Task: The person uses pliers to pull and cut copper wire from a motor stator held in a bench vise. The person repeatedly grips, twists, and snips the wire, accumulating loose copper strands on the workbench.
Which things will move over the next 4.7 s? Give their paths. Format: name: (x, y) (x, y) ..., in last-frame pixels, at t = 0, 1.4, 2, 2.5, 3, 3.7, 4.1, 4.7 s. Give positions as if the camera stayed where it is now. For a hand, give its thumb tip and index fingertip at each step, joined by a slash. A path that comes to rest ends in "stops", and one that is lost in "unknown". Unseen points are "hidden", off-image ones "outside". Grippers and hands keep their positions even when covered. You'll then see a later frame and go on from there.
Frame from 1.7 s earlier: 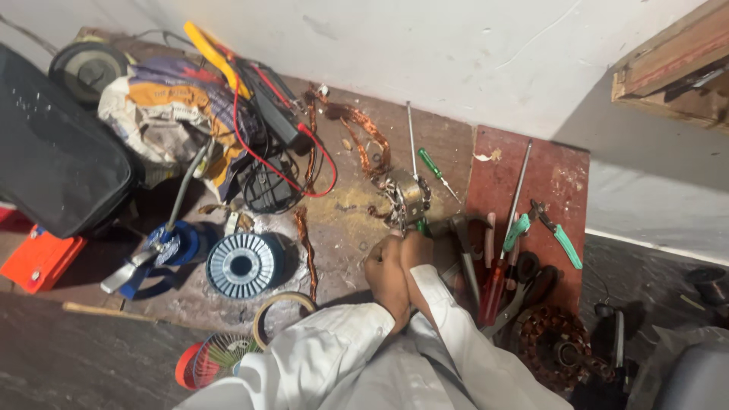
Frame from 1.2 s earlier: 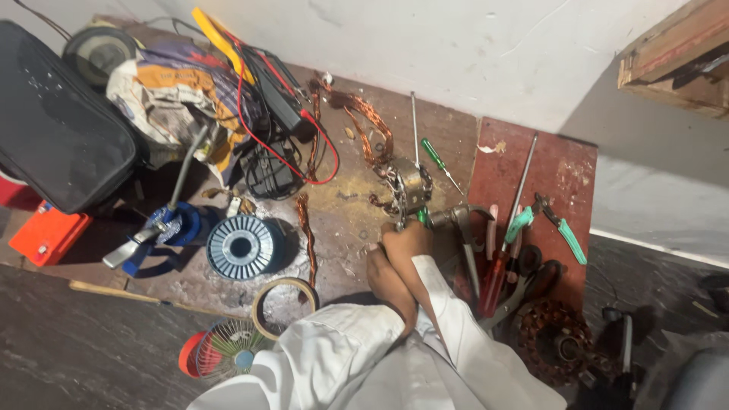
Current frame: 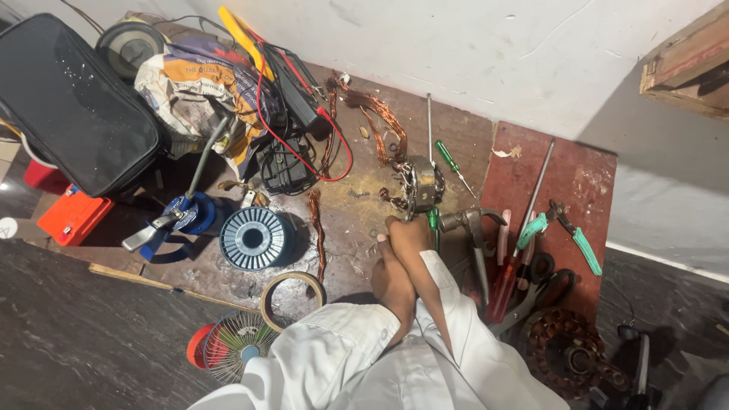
teal-handled cutting pliers: (408, 218) (405, 220) (405, 216) (404, 217) (408, 215) (403, 216) (400, 218) (391, 228)
left hand: (379, 237)/(404, 257) (377, 239)/(400, 258) (363, 228)/(380, 229) (361, 230)/(387, 237) (366, 224)/(382, 231) (359, 227)/(381, 240) (358, 228)/(383, 235) (356, 233)/(368, 239)
right hand: (391, 220)/(399, 228) (391, 220)/(401, 221) (388, 214)/(398, 229) (389, 219)/(393, 227) (392, 217)/(394, 224) (387, 213)/(388, 226) (386, 211)/(386, 224) (380, 219)/(380, 229)

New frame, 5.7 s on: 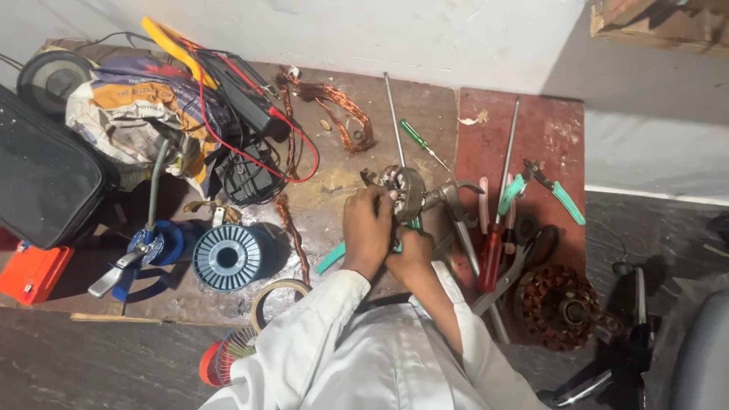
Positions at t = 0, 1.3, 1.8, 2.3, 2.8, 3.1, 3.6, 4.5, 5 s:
small motor stator with copper windings: (404, 191) (384, 181) (385, 181) (380, 178) (390, 180) stops
teal-handled cutting pliers: (370, 241) (422, 247) (430, 241) (439, 195) (453, 179) stops
left hand: (391, 193)/(382, 193) (372, 188)/(370, 187) (369, 180)/(367, 189) (362, 182)/(365, 192) (376, 185)/(375, 192) (375, 179)/(375, 192) (374, 170)/(374, 178) stops
right hand: (386, 250)/(391, 234) (416, 267)/(418, 227) (430, 247)/(429, 226) (434, 202)/(454, 169) (415, 199)/(429, 154) (392, 184)/(404, 155) (388, 172)/(397, 148) (380, 169)/(388, 166) (380, 168)/(389, 163)

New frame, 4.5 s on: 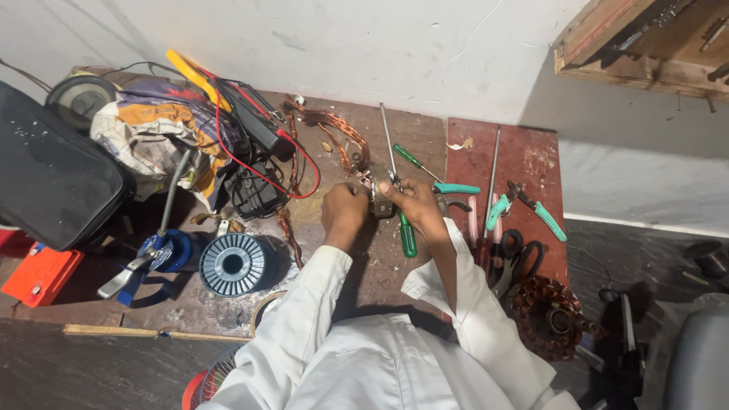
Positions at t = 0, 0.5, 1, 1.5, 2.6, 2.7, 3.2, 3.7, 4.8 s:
teal-handled cutting pliers: (447, 189) (447, 189) (447, 189) (447, 189) (431, 205) (437, 213) (415, 229) (398, 238) (396, 249)
left hand: (368, 184)/(359, 194) (366, 181)/(362, 192) (368, 185)/(373, 202) (372, 181)/(370, 197) (376, 184)/(375, 195) (376, 187)/(376, 195) (364, 200)/(344, 185) (370, 221)/(374, 200) (360, 208)/(370, 185)
right hand: (374, 177)/(380, 177) (373, 176)/(382, 175) (374, 182)/(380, 177) (375, 180)/(379, 176) (424, 215)/(440, 207) (428, 216)/(440, 211) (423, 247)/(419, 244) (407, 260)/(403, 233) (396, 261)/(381, 239)

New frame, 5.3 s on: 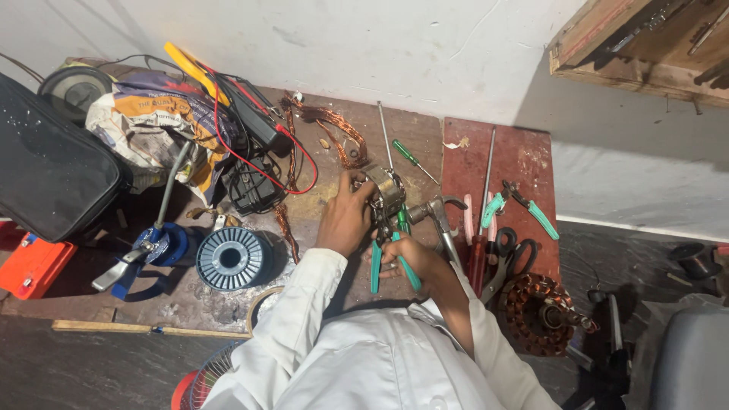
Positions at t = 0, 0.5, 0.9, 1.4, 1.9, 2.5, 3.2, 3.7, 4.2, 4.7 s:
teal-handled cutting pliers: (387, 245) (389, 252) (380, 251) (371, 250) (373, 255) (380, 256) (388, 250) (413, 245) (405, 242) (384, 258)
left hand: (365, 207)/(372, 191) (362, 215)/(377, 202) (359, 223)/(372, 204) (359, 210)/(360, 192) (365, 194)/(370, 172) (371, 207)/(354, 204) (378, 203)/(370, 208) (383, 201)/(379, 209) (383, 195)/(381, 209) (376, 198)/(364, 208)
right hand: (383, 256)/(371, 236) (389, 265)/(375, 246) (378, 261)/(362, 244) (368, 254)/(356, 248) (364, 260)/(359, 241) (374, 266)/(367, 261) (383, 271)/(375, 247) (431, 268)/(413, 248) (399, 260)/(391, 228) (385, 267)/(366, 256)

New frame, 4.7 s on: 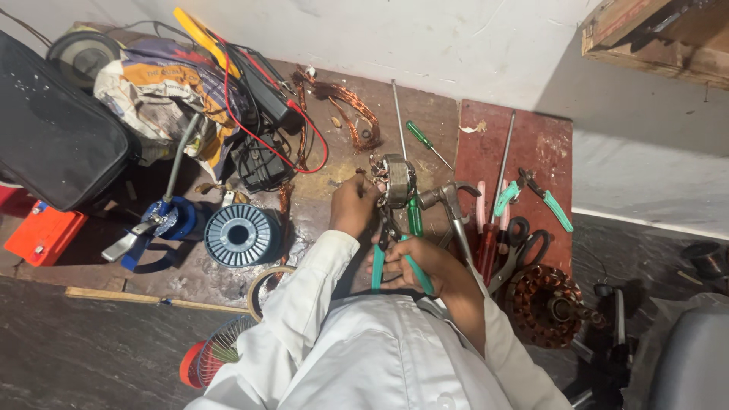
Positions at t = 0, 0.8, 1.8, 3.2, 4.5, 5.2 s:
teal-handled cutting pliers: (391, 245) (383, 244) (366, 239) (370, 243) (369, 238) (369, 237)
right hand: (391, 254)/(372, 242) (378, 255)/(369, 249) (358, 232)/(356, 230) (361, 244)/(362, 231) (366, 252)/(362, 235) (364, 249)/(362, 226)

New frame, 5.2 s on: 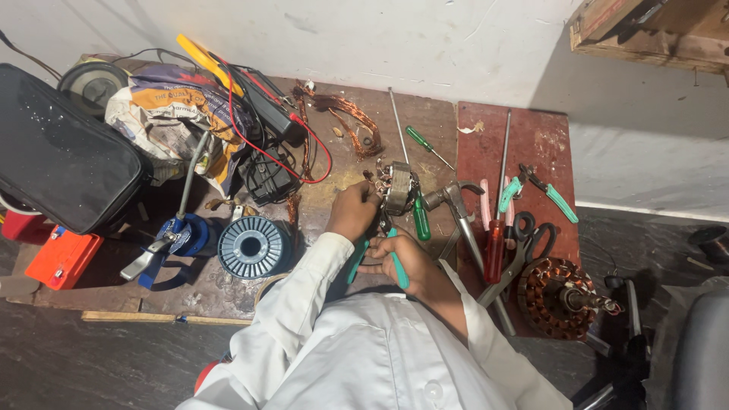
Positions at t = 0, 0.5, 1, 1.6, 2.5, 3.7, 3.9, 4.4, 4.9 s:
small motor stator with copper windings: (396, 188) (396, 188) (397, 189) (397, 189) (395, 184) (408, 163) stops
teal-handled cutting pliers: (380, 240) (380, 244) (380, 242) (386, 245) (387, 244) (406, 239) (422, 237) (405, 194) (403, 192)
left hand: (381, 190)/(376, 192) (382, 191)/(377, 193) (383, 190)/(377, 191) (385, 190)/(379, 194) (385, 179)/(388, 183) (401, 144)/(400, 120) (402, 146)/(401, 130) (395, 149)/(390, 142) (394, 152)/(394, 144)
right hand: (377, 252)/(373, 230) (377, 257)/(367, 219) (377, 253)/(370, 226) (382, 258)/(374, 228) (388, 272)/(364, 255) (411, 256)/(409, 218) (421, 254)/(418, 223) (415, 201)/(382, 187) (403, 189)/(401, 187)

